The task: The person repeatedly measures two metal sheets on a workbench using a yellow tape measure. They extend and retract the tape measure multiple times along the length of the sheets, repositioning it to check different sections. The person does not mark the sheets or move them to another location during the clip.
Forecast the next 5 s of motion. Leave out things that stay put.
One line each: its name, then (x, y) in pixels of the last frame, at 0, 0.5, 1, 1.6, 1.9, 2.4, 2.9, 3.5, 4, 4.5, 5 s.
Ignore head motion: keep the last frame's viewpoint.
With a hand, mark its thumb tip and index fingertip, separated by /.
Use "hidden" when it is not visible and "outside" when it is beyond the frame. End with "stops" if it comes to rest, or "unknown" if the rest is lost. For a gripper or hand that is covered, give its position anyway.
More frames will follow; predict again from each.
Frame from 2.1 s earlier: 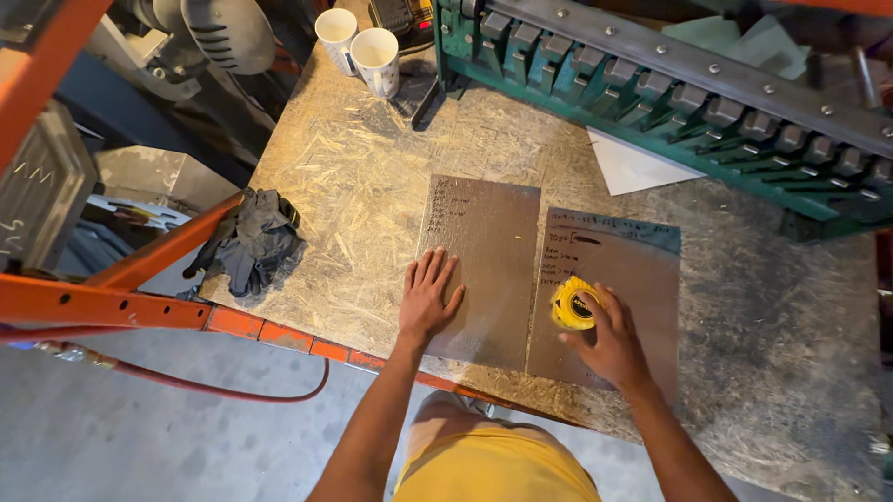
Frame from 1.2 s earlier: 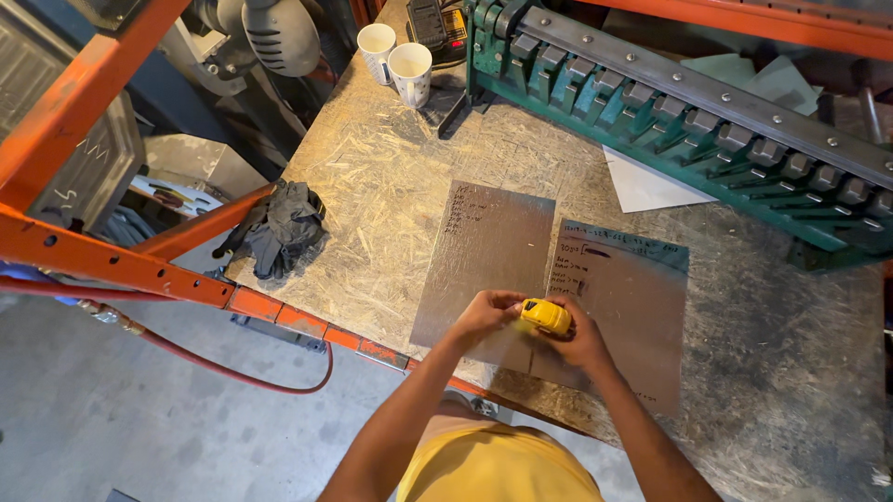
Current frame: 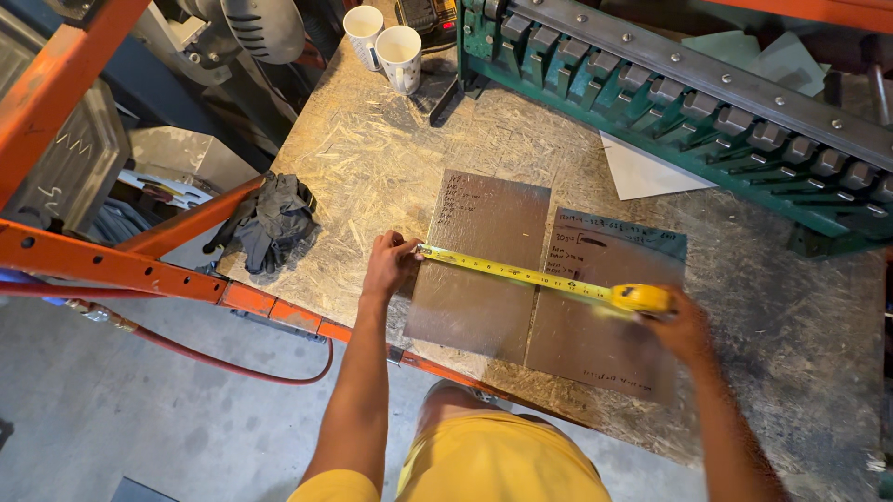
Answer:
yellow tape measure: (640, 298) (768, 336) (765, 332) (767, 332) (733, 319) (570, 295) (561, 306) (647, 328) (768, 359) (771, 359) (738, 348)
left hand: (420, 257)/(421, 246) (418, 257)/(424, 241) (420, 256)/(424, 241) (422, 254)/(425, 238) (448, 264)/(447, 249) (524, 298)/(526, 284) (527, 310)/(531, 301) (530, 314)/(533, 303) stops
right hand: (630, 322)/(648, 290) (760, 353)/(785, 323) (763, 351)/(784, 322) (761, 350)/(785, 323) (727, 341)/(743, 313) (562, 317)/(579, 284) (553, 326)/(570, 296) (650, 349)/(660, 317) (772, 378)/(785, 345) (775, 380)/(789, 347) (740, 369)/(749, 337)

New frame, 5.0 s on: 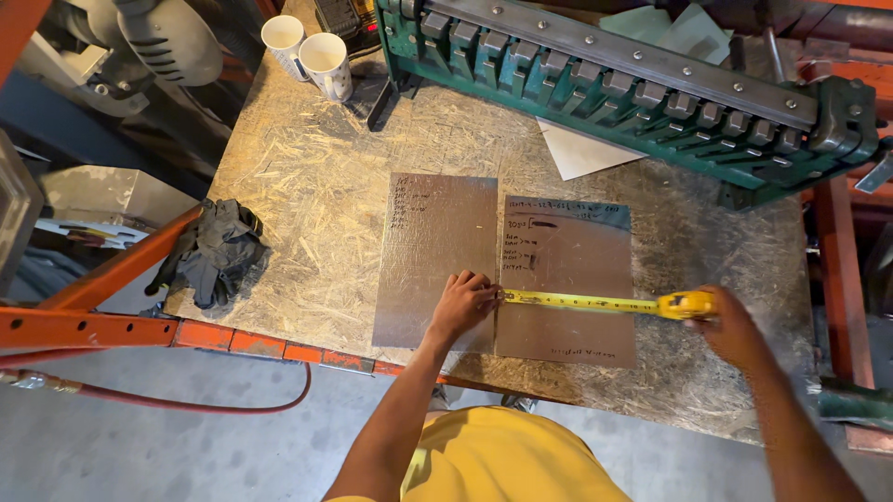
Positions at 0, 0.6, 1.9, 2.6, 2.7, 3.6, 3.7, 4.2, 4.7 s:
yellow tape measure: (687, 305) (523, 296) (561, 287) stops
left hand: (499, 300)/(500, 290) (497, 303)/(497, 294) (496, 306)/(504, 299) (451, 285)/(446, 256) (431, 285)/(416, 254) stops
right hand: (690, 325)/(694, 294) (524, 317)/(529, 285) (553, 309)/(566, 291) (616, 312)/(640, 287) (613, 314)/(636, 289) (609, 313)/(622, 289) stops

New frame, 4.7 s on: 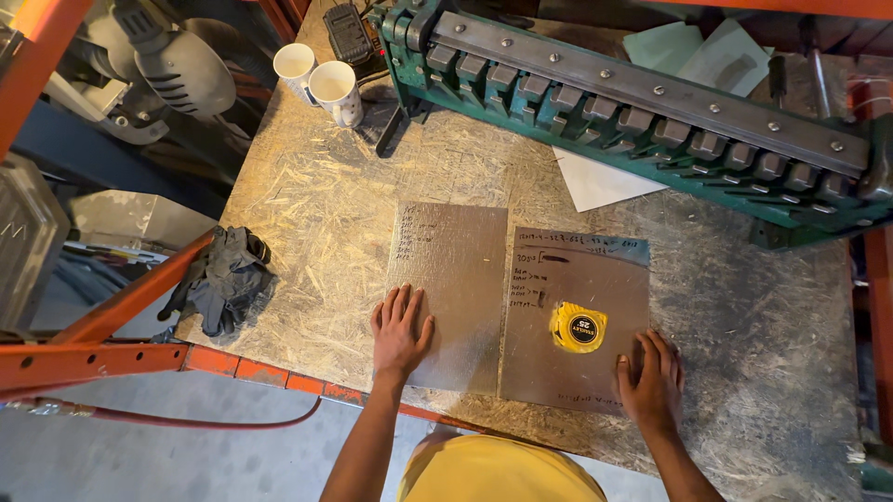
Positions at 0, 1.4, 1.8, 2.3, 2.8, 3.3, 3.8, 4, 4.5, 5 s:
yellow tape measure: (578, 329) (527, 352) (508, 367) (513, 341) (612, 335) (738, 366) (734, 363) (733, 362) (650, 344) (546, 331)
left hand: (432, 318)/(420, 290) (470, 340)/(481, 332) (480, 368)/(487, 358) (409, 341)/(415, 321) (373, 313)/(379, 302) (382, 317)/(382, 298) (384, 314)/(385, 299) (384, 314)/(385, 298) (440, 315)/(441, 310) (514, 343)/(517, 329)
right hand: (625, 360)/(640, 335) (528, 376)/(529, 348) (493, 400)/(500, 363) (493, 371)/(512, 336) (608, 356)/(617, 326) (729, 378)/(749, 349) (726, 375)/(750, 345) (727, 375)/(751, 344) (647, 364)/(663, 330) (543, 363)/(551, 326)

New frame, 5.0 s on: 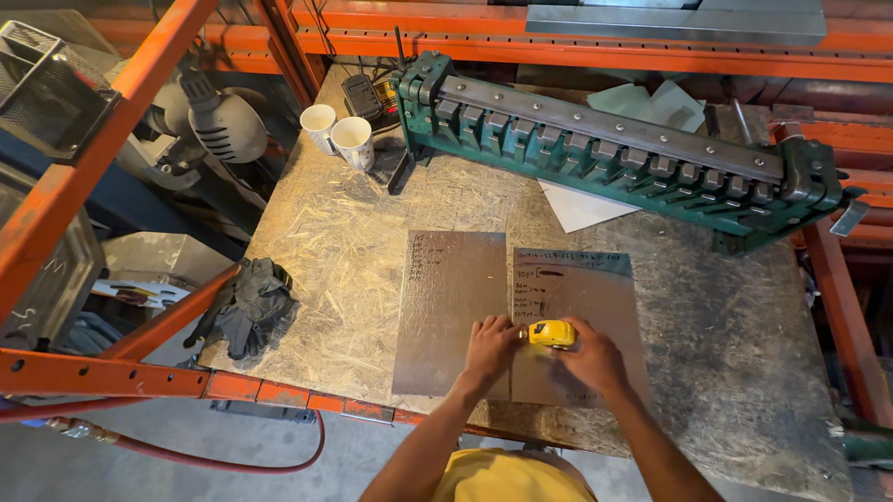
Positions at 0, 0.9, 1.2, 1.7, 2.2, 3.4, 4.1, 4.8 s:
yellow tape measure: (551, 333) (705, 344) (725, 346) (725, 345) (653, 339) (531, 328) stops
left hand: (524, 343)/(525, 330) (519, 339)/(520, 330) (518, 340)/(519, 329) (520, 337)/(521, 326) (518, 340)/(520, 327) (504, 329)/(505, 300) (508, 327)/(504, 298) (442, 315)/(432, 289)
right hand: (553, 353)/(557, 320) (706, 361)/(715, 329) (730, 364)/(738, 333) (729, 362)/(739, 335) (654, 358)/(663, 325) (521, 346)/(535, 323) (535, 342)/(551, 311) (600, 340)/(614, 318)

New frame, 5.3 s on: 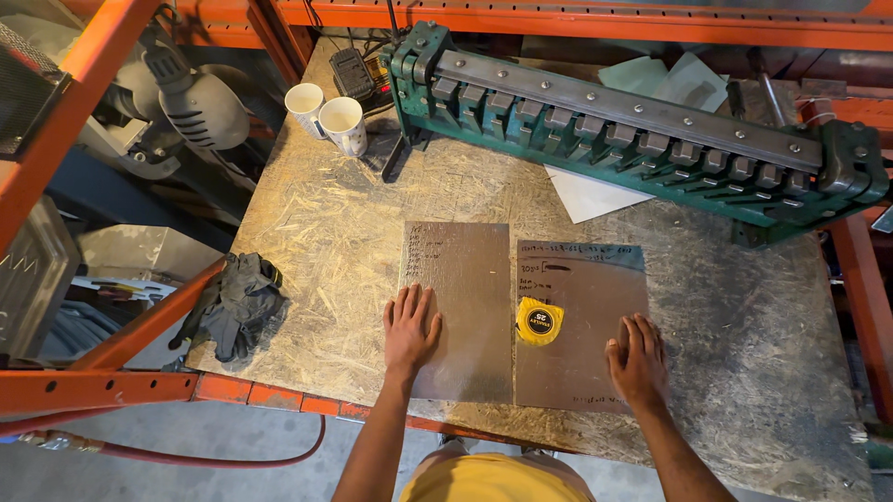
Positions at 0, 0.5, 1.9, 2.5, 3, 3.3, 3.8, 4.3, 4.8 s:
yellow tape measure: (539, 322) (539, 322) (535, 312) (501, 360) (506, 348) (530, 324) (667, 331) (749, 355) (748, 353)
left hand: (441, 316)/(431, 289) (439, 314)/(430, 287) (441, 315)/(431, 289) (482, 355)/(483, 343) (428, 345)/(423, 328) (398, 327)/(396, 315) stops
right hand: (612, 343)/(625, 319) (614, 343)/(626, 318) (526, 338)/(526, 300) (499, 377)/(495, 350) (499, 369)/(502, 334) (520, 344)/(530, 312) (667, 351)/(671, 318) (755, 372)/(762, 339) (755, 371)/(760, 336)

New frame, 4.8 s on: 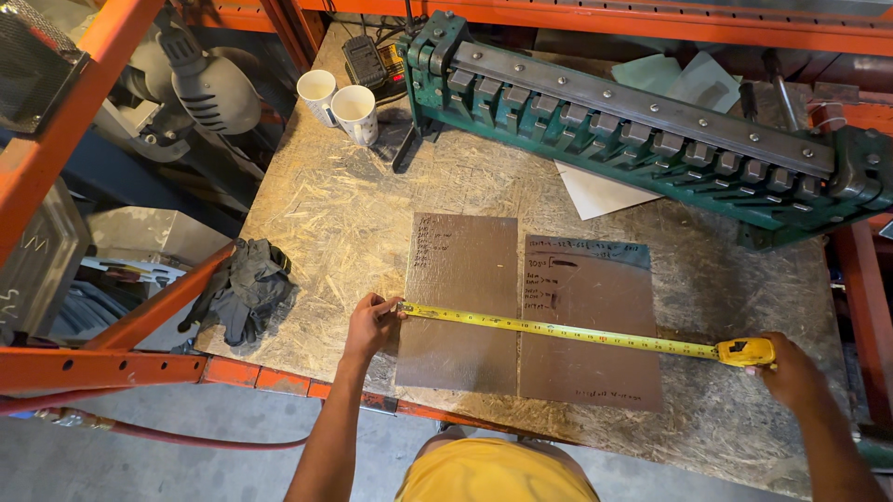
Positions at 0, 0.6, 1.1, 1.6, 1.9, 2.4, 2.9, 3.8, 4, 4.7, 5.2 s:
yellow tape measure: (746, 351) (601, 334) (548, 330) (659, 339) (721, 345) (718, 345) (686, 337) (570, 305) (593, 273) (601, 266) (601, 267)
left hand: (405, 319)/(400, 297) (506, 330)/(507, 318) (523, 339)/(521, 328) (524, 338)/(522, 327) (523, 337)/(523, 324) (522, 336)/(523, 327) (521, 336)/(521, 324) (523, 337)/(523, 317) (523, 331)/(521, 317) (521, 332)/(522, 317) (468, 338)/(461, 305)
right hand: (751, 370)/(758, 336) (602, 355)/(607, 321) (545, 349)/(555, 317) (666, 360)/(669, 328) (732, 362)/(735, 331) (732, 362)/(734, 329) (696, 358)/(701, 324) (570, 328)/(580, 300) (595, 288)/(603, 267) (607, 291)/(609, 268) (628, 365)/(647, 336)

